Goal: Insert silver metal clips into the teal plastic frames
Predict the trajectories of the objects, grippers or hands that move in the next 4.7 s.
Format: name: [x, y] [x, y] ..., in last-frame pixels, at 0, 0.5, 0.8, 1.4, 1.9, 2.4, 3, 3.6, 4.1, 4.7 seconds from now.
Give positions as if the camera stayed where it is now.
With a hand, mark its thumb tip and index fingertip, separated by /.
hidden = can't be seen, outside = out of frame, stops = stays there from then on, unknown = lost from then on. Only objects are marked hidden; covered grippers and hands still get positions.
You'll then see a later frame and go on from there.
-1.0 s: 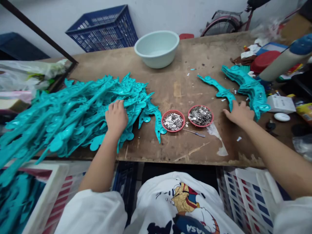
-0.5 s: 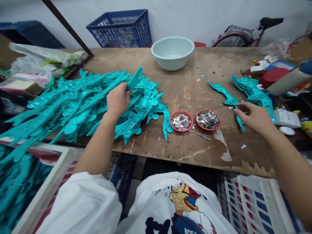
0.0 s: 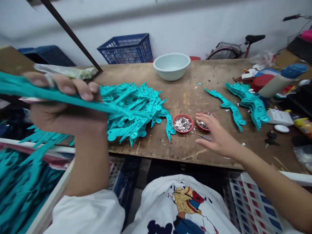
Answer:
teal plastic frame: [128, 114] [149, 130] [164, 131] [180, 143] [179, 142] [178, 141] [178, 141] [178, 140] [183, 140] [184, 141]
silver metal clip: hidden hidden hidden hidden [208, 120] [194, 138] [193, 140] [192, 141] hidden hidden
right hand: [193, 141]/[191, 120] [177, 150]/[177, 142] [179, 186]/[180, 172] [207, 123]/[205, 122] [209, 121]/[207, 120] [196, 138]/[193, 139] [196, 140]/[192, 140] [195, 140]/[194, 141] [197, 139]/[195, 140] [200, 142]/[196, 143]

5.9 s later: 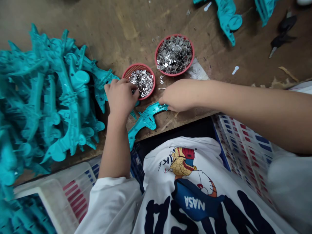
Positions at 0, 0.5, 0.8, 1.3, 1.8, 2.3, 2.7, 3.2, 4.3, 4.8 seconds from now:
small screwdriver: [162, 89] [162, 89] [162, 89] [162, 89] [162, 89] [162, 89] [162, 89] [162, 89] [168, 90] [169, 103]
silver metal clip: hidden hidden hidden [140, 90] [149, 96] [157, 105] [158, 110] hidden hidden hidden
left hand: [140, 89]/[137, 93] [139, 90]/[138, 92] [137, 89]/[137, 91] [141, 88]/[142, 90] [152, 96]/[152, 97] [167, 122]/[166, 113] [166, 122]/[167, 115] [166, 122]/[168, 114] [163, 121]/[163, 112] [162, 120]/[160, 106]
right hand: [170, 108]/[167, 108] [171, 106]/[167, 107] [170, 105]/[165, 104] [156, 80]/[139, 72] [148, 96]/[147, 97] [162, 103]/[162, 105] [162, 106]/[163, 108] [161, 107]/[163, 110] [169, 91]/[177, 90] [175, 103]/[173, 103]

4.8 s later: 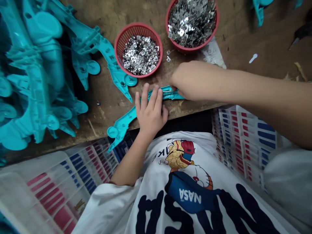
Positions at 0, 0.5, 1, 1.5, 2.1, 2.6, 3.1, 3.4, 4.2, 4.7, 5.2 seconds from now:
teal plastic frame: [148, 100] [146, 100] [146, 100] [145, 101] [145, 103] [129, 87] outside outside outside outside outside
small screwdriver: [172, 87] [173, 85] [166, 75] [164, 79] [162, 85] [165, 81] [169, 74] stops
left hand: [162, 107]/[162, 90] [160, 106]/[157, 87] [160, 104]/[162, 90] [162, 105]/[162, 90] [160, 105]/[161, 92] [151, 123]/[154, 124] [143, 107]/[146, 101] [143, 108]/[147, 103] [142, 104]/[146, 103] [122, 101]/[116, 94] [42, 97]/[25, 88]
right hand: [181, 87]/[178, 88] [181, 86]/[180, 88] [169, 84]/[161, 87] [170, 85]/[159, 83] [164, 91]/[163, 81] [183, 84]/[158, 60] outside outside outside outside [151, 80]/[150, 80]

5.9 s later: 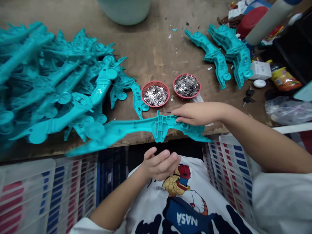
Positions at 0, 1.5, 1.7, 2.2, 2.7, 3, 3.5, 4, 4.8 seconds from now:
teal plastic frame: [159, 125] [161, 119] [159, 118] [158, 117] [157, 117] [157, 117] [159, 118] [159, 119] [160, 120]
silver metal clip: hidden [191, 76] [187, 78] [175, 111] [176, 112] [176, 112] hidden hidden hidden
left hand: [174, 156]/[182, 160] [168, 133]/[169, 126] [167, 133]/[167, 125] [165, 132]/[165, 125] [164, 132]/[166, 125] [164, 132]/[166, 124] [158, 99]/[157, 96] [156, 94]/[153, 97] [159, 99]/[157, 99]
right hand: [174, 122]/[176, 124] [186, 74]/[186, 77] [185, 77]/[184, 78] [179, 109]/[173, 111] [178, 110]/[174, 111] stops

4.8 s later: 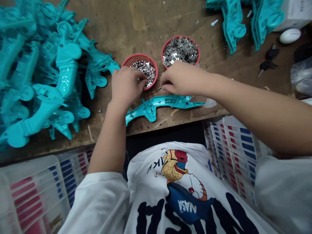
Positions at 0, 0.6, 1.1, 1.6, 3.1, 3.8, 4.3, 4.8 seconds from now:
small screwdriver: [158, 89] [158, 89] [158, 89] [158, 89] [158, 91] [170, 100] [166, 103] [164, 99]
silver metal clip: [146, 81] [160, 89] [162, 103] [161, 104] hidden hidden hidden hidden
left hand: [146, 81]/[145, 80] [166, 114]/[165, 99] [168, 121]/[168, 108] [168, 122]/[168, 108] [168, 120]/[166, 104] [160, 118]/[155, 103] [161, 115]/[160, 98] [160, 115]/[157, 97]
right hand: [165, 87]/[161, 89] [163, 89]/[157, 93] [163, 100]/[163, 103] [165, 101]/[166, 103] [164, 96]/[159, 86] [173, 101]/[171, 100] [172, 101]/[170, 103] unknown

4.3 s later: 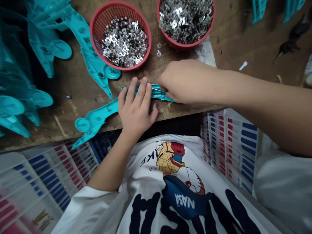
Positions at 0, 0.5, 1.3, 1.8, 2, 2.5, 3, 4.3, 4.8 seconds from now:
teal plastic frame: [132, 98] [131, 98] [132, 96] [131, 97] [131, 96] [124, 98] hidden outside outside
small screwdriver: [162, 90] [160, 83] [156, 71] [158, 84] [155, 67] [170, 64] stops
left hand: [155, 105]/[153, 82] [153, 104]/[150, 80] [151, 104]/[153, 87] [153, 104]/[155, 88] [154, 105]/[161, 91] [145, 110]/[150, 99] [124, 110]/[127, 109] [101, 99]/[99, 89] outside

